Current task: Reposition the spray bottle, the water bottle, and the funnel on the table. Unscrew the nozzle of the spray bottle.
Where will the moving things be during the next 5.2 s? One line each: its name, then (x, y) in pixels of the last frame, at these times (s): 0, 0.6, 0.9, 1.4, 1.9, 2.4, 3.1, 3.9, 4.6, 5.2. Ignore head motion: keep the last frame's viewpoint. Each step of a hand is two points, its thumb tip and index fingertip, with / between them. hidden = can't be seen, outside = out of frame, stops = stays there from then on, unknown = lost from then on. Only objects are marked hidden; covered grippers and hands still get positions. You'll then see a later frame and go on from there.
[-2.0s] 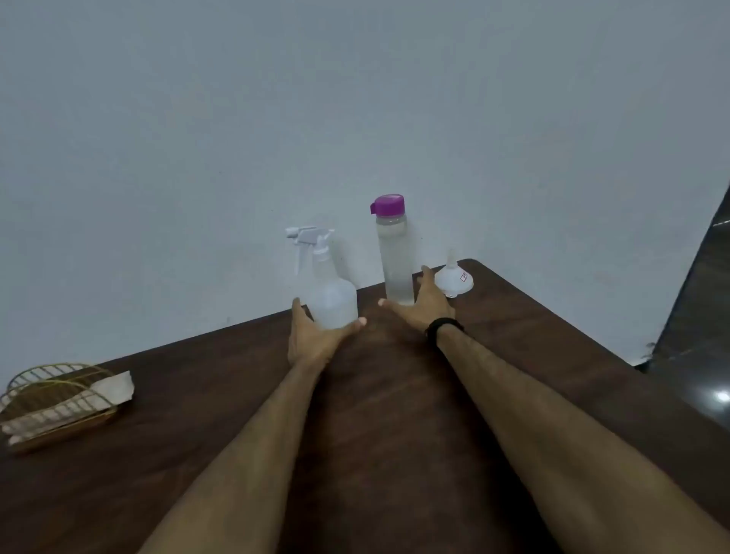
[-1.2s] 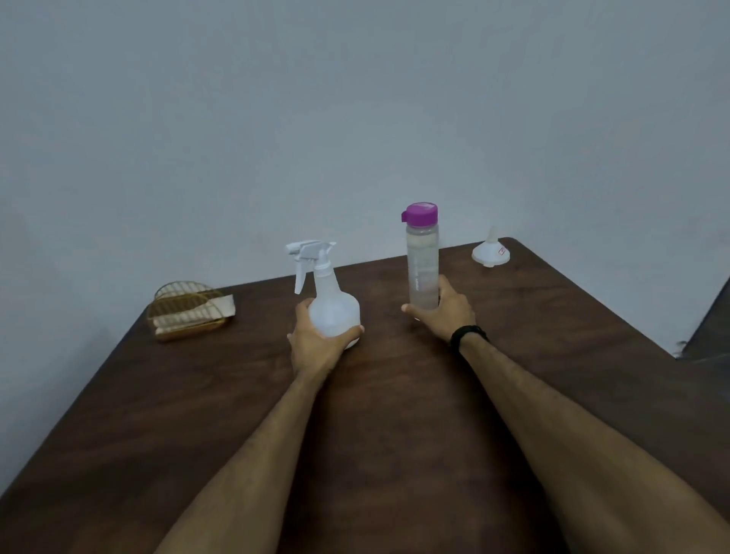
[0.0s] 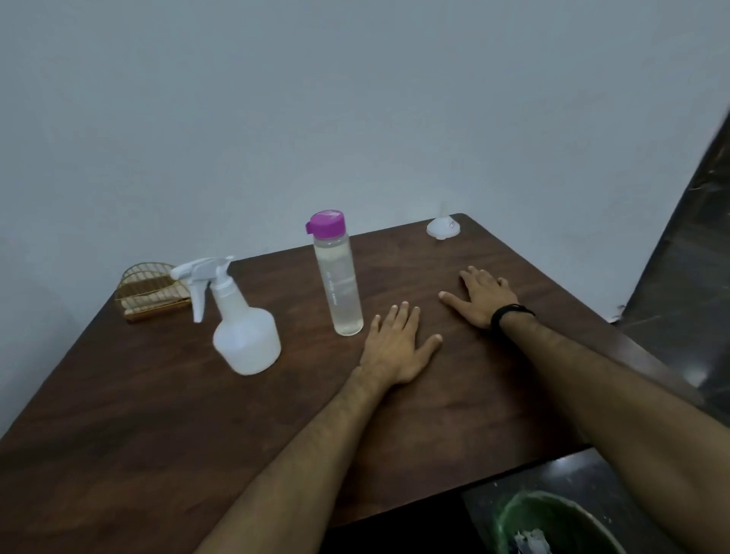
white spray bottle: (244, 334) (244, 334) (244, 334) (244, 334) (244, 334) (244, 334) (255, 334) (260, 332) (261, 332) (254, 331)
white spray nozzle with tube: (208, 272) (208, 272) (208, 272) (208, 272) (208, 272) (208, 272) (217, 272) (224, 269) (224, 266) (165, 223)
white plastic funnel: (443, 226) (443, 226) (434, 233) (423, 286) (417, 307) (425, 305) stops
left hand: (437, 334)/(414, 303) (438, 293)/(414, 271) (438, 293)/(414, 272) (415, 328)/(405, 306) (325, 360)/(325, 339) (208, 318)/(198, 299) (242, 289)/(237, 285) (251, 293)/(230, 282) (242, 277)/(237, 269) (202, 235)/(180, 243)
right hand: (442, 292)/(464, 272) (421, 226)/(458, 211) (423, 241)/(440, 224) (410, 300)/(428, 274) (386, 312)/(403, 300) (238, 354)/(281, 291) (233, 360)/(245, 307) (236, 358)/(249, 307) stops

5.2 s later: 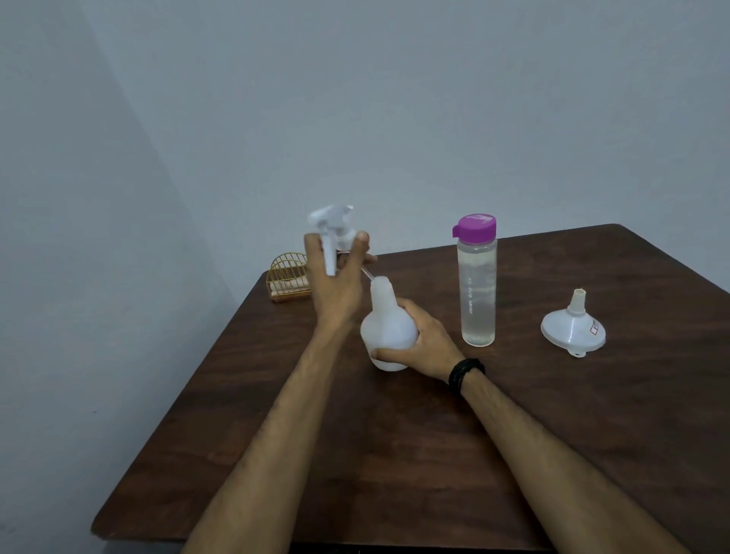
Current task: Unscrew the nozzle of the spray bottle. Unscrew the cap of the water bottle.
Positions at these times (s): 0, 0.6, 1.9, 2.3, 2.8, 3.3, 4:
white spray bottle: (388, 328) (392, 329) (407, 336) stops
white spray nozzle with tube: (333, 220) (232, 179) (334, 328) stops
purple bottle cap: (477, 227) (477, 227) (477, 227) (480, 229) (486, 231) (489, 233) (490, 237)
left hand: (362, 233)/(341, 239) (261, 194)/(264, 200) (378, 262)/(369, 259) (505, 243)/(473, 203) (499, 241)/(491, 216) (500, 258)/(496, 194) (531, 226)/(493, 202)
right hand: (373, 352)/(386, 303) (376, 354)/(393, 303) (439, 330)/(466, 306) (456, 328)/(489, 290) (469, 332)/(486, 295) stops

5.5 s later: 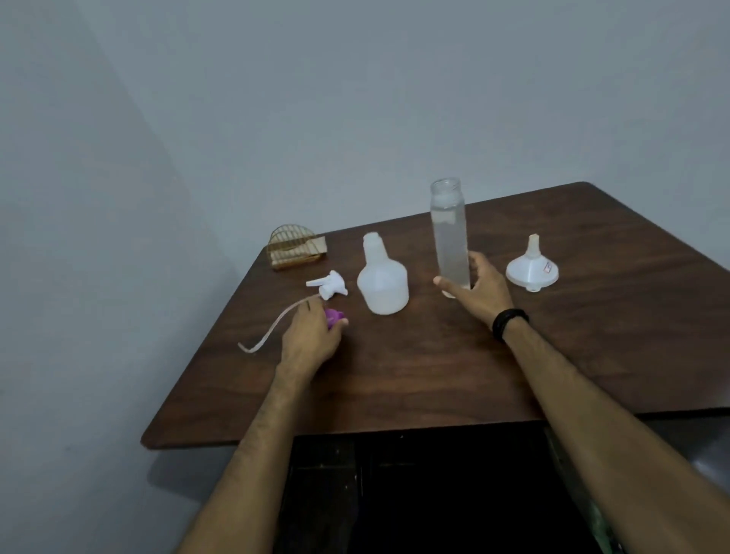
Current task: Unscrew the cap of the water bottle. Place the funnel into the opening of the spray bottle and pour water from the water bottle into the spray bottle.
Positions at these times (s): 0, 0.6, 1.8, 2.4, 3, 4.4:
white spray bottle: (382, 279) (382, 279) (381, 278) (391, 286) (393, 289) (412, 287)
clear water bottle: (451, 239) (436, 230) (436, 230) (436, 230) (436, 230) (451, 218)
purple bottle cap: (334, 318) (323, 331) stops
white plastic funnel: (533, 268) (529, 267) (491, 305) (413, 205) (395, 227) (411, 230)
left hand: (346, 320)/(323, 308) (407, 310)/(358, 285) (411, 293)/(367, 266) (415, 296)/(383, 267) (418, 299)/(389, 268) (420, 247)/(410, 238)
right hand: (436, 279)/(461, 254) (513, 255)/(534, 254) (490, 320)/(503, 308) (393, 225)/(417, 190) (379, 251)/(398, 213) (432, 230)/(449, 198)

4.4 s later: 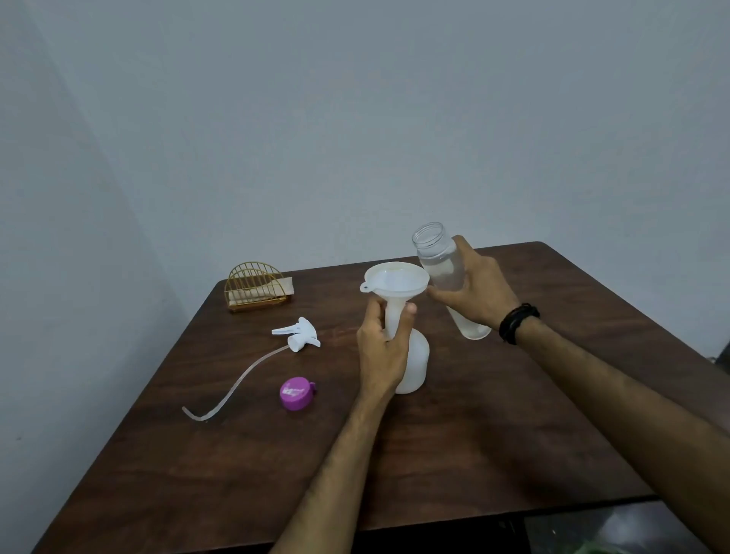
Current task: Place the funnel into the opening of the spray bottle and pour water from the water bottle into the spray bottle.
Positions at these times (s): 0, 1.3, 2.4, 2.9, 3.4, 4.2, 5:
clear water bottle: (448, 278) (465, 261) (482, 255) (491, 253) (490, 248) (487, 246) (494, 244)
left hand: (414, 305)/(403, 294) (420, 290)/(377, 263) (428, 285)/(385, 262) stops
right hand: (425, 287)/(442, 256) (457, 273)/(450, 247) (474, 267)/(456, 235) (480, 267)/(464, 231) (479, 261)/(461, 229) stops

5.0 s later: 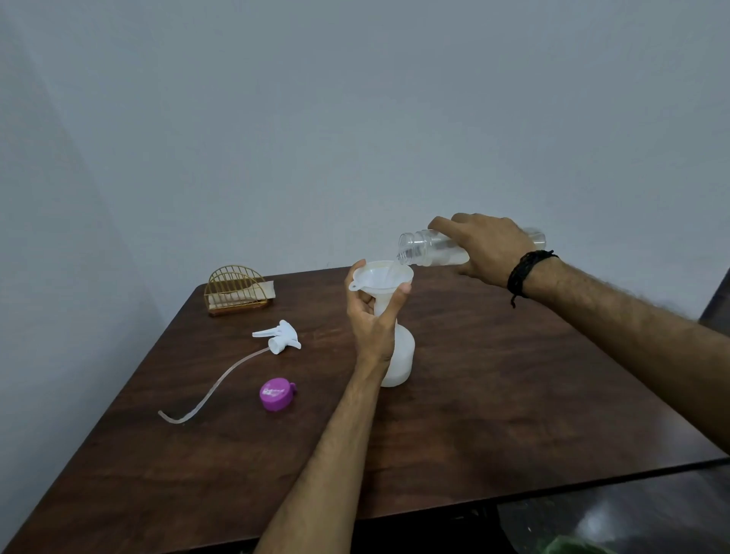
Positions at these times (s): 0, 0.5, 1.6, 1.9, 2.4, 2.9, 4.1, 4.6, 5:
clear water bottle: (467, 247) (466, 243) (467, 243) (468, 243) (470, 246) (469, 244) (472, 234) (472, 230) (473, 223)
left hand: (407, 285)/(368, 262) (410, 284)/(367, 262) (402, 296)/(381, 277) (401, 294)/(387, 281) (412, 290)/(388, 274) stops
right hand: (454, 261)/(438, 228) (455, 257)/(437, 222) (456, 258)/(436, 223) (457, 258)/(436, 223) (461, 262)/(438, 226) (458, 261)/(435, 226) (465, 247)/(437, 220) (468, 234)/(437, 219) (470, 224)/(434, 214)

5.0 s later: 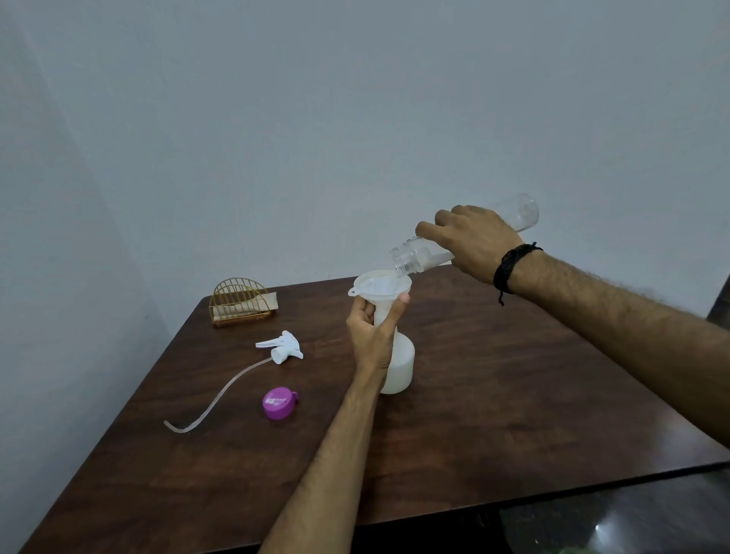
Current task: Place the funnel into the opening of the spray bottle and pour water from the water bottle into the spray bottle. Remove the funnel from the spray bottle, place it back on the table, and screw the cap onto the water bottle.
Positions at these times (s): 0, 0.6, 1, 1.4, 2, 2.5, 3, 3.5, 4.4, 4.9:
clear water bottle: (465, 234) (469, 249) (468, 316) (465, 342) (357, 366) (332, 353) stops
purple bottle cap: (278, 403) (278, 403) (278, 403) (278, 403) (283, 397) (279, 297) (326, 300) (324, 301) (329, 303) (323, 305)
left hand: (404, 297)/(383, 282) (405, 298)/(385, 282) (408, 297)/(387, 284) (411, 308)/(381, 292) (302, 401)/(285, 372) (289, 299)/(284, 287) (348, 309)/(334, 281) (332, 314)/(329, 279) (322, 300)/(298, 280) (333, 298)/(296, 284)
right hand: (463, 235)/(428, 226) (472, 257)/(439, 242) (437, 321)/(447, 284) (435, 348)/(450, 319) (331, 378)/(345, 350) (309, 387)/(326, 354) stops

